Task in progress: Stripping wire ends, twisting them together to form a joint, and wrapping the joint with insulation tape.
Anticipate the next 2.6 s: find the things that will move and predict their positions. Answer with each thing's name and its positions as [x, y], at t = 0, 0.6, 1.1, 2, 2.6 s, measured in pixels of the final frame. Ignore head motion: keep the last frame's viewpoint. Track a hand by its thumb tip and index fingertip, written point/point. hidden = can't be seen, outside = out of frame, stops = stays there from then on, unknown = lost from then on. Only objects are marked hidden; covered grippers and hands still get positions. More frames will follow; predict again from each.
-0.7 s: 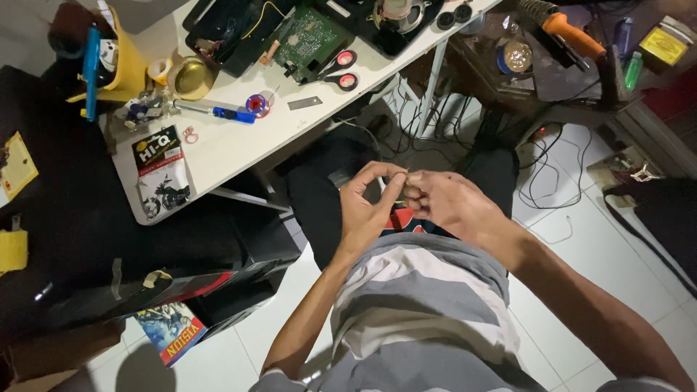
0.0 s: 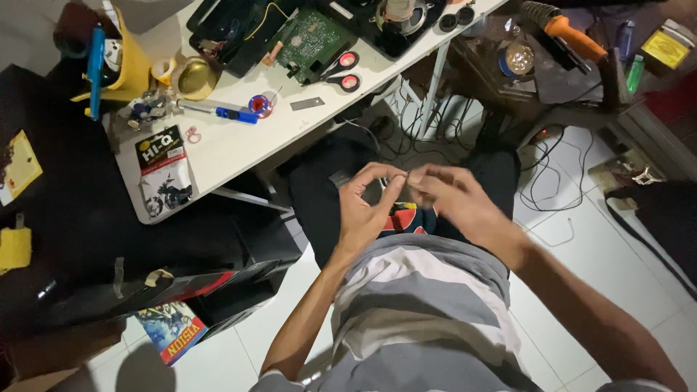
short white wire piece: [388, 181] [406, 208] [377, 172] stops
thin black cable: [416, 183] [409, 150] [409, 158] [408, 164] [412, 165]
left hand: [402, 180]/[405, 177] [422, 214]/[421, 208] [400, 161]/[402, 152] [400, 171]/[403, 166] [406, 169]/[406, 160]
right hand: [414, 176]/[411, 181] [410, 151]/[407, 144] [411, 170]/[409, 159] [410, 162]/[405, 157] [413, 163]/[409, 157]

